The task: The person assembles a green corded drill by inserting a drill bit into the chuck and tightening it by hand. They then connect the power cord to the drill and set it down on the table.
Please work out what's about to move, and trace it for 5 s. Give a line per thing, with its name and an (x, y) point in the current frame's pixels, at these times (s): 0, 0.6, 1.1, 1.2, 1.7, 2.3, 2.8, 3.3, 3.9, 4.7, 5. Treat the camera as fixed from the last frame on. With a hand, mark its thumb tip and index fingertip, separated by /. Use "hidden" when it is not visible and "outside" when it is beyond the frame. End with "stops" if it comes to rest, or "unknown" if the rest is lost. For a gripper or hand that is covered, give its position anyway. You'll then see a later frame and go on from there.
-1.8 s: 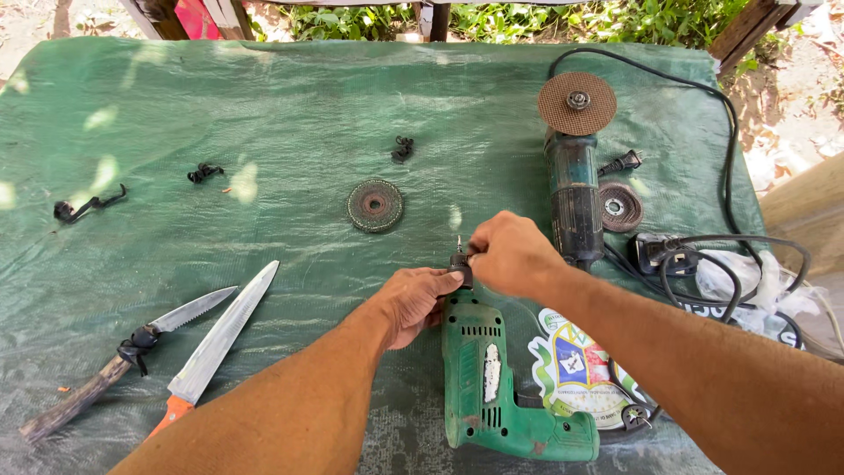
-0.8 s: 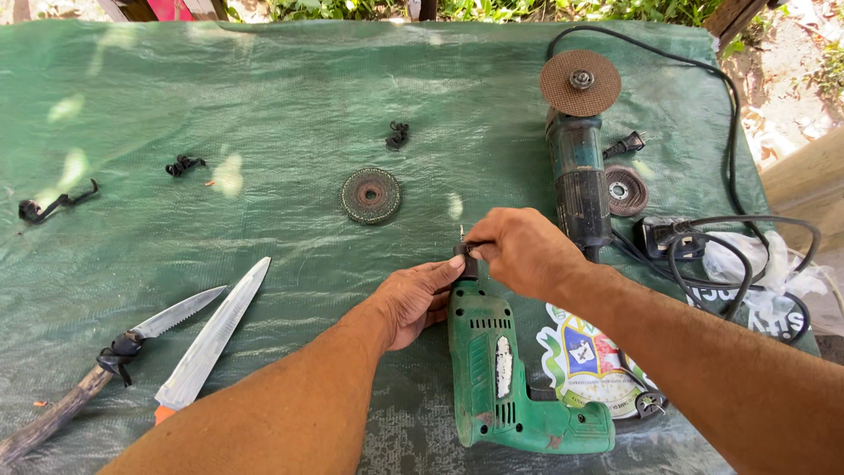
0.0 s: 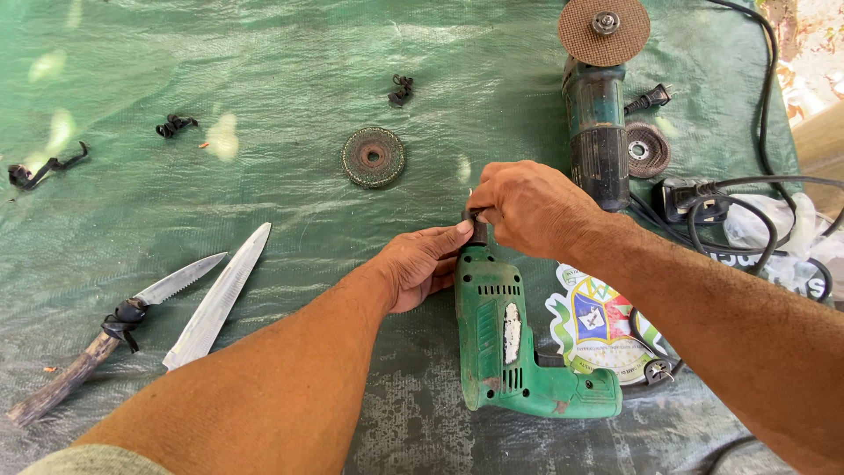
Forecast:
metal chuck key: (476, 214) (500, 203) (491, 210) (490, 208) (492, 214) (497, 221) (503, 230) (522, 198) (507, 215) (490, 203) (498, 220)
left hand: (468, 226)/(476, 233) (492, 227)/(472, 235) (494, 231)/(491, 235) (492, 232)/(485, 237) (497, 233)/(487, 230) (492, 229)/(492, 229) (490, 234)/(496, 236) (513, 242)/(489, 241) (514, 245)/(494, 245) (495, 226)/(485, 235) (493, 222)/(482, 234)
right hand: (482, 219)/(472, 211) (502, 206)/(499, 201) (500, 214)/(493, 208) (498, 213)/(488, 204) (491, 210)/(490, 214) (493, 207)/(496, 217) (487, 208)/(491, 216) (517, 205)/(516, 204) (498, 208)/(502, 216) (494, 217)/(499, 214) (491, 204)/(498, 221)

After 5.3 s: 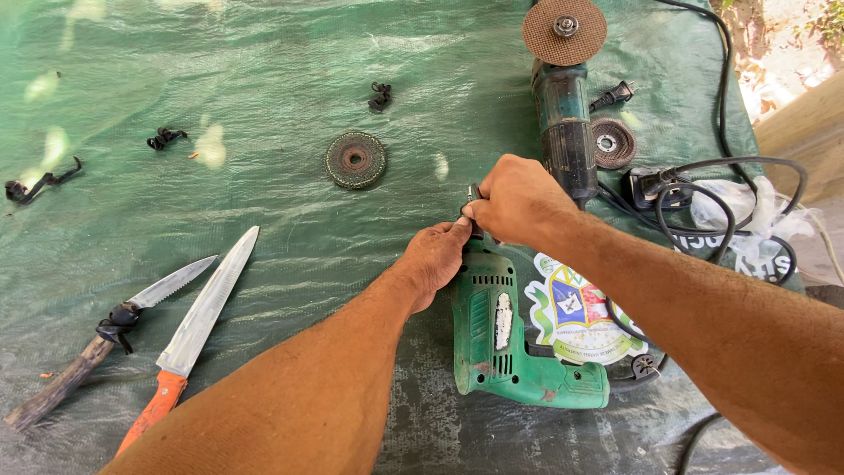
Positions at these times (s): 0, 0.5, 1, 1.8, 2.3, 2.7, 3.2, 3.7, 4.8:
metal chuck key: (473, 198) (501, 192) (484, 212) (495, 213) (489, 216) (532, 201) (681, 252) (696, 305) (674, 346)
left hand: (468, 214)/(477, 232) (492, 230)/(473, 246) (495, 235)/(478, 250) (483, 226)/(474, 242) (483, 223)/(476, 242) (483, 225)/(473, 243) (511, 226)/(475, 224) (621, 351)/(624, 338) (665, 319)/(654, 324)
right hand: (472, 206)/(493, 221) (499, 200)/(502, 200) (483, 218)/(480, 207) (486, 199)/(490, 215) (480, 205)/(489, 212) (519, 185)/(519, 195) (687, 243)/(666, 241) (704, 296)/(689, 290) (688, 342)/(663, 337)

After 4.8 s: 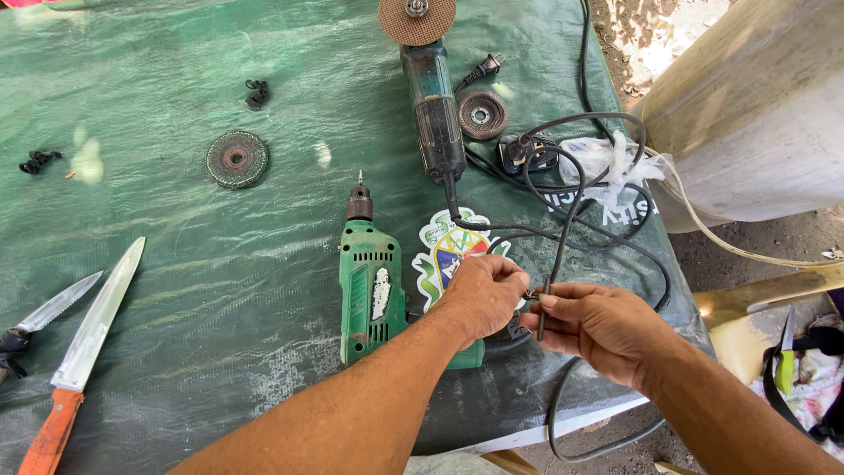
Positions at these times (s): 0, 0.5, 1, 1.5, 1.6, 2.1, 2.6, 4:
metal chuck key: (541, 302) (527, 308) (543, 320) (536, 327) (535, 326) (530, 319) (522, 315) (496, 314)
left hand: (527, 279)/(524, 285) (510, 275)/(509, 284) (509, 286)/(508, 302) (515, 314)/(522, 303) (515, 314)/(522, 301) (516, 318)/(521, 293) (505, 312)/(497, 268) (415, 259)/(347, 240)
right hand: (548, 297)/(534, 296) (528, 301)/(518, 303) (539, 317)/(532, 316) (527, 331)/(520, 325) (528, 329)/(521, 321) (525, 329)/(526, 321) (515, 327)/(524, 318) (385, 391)/(419, 314)

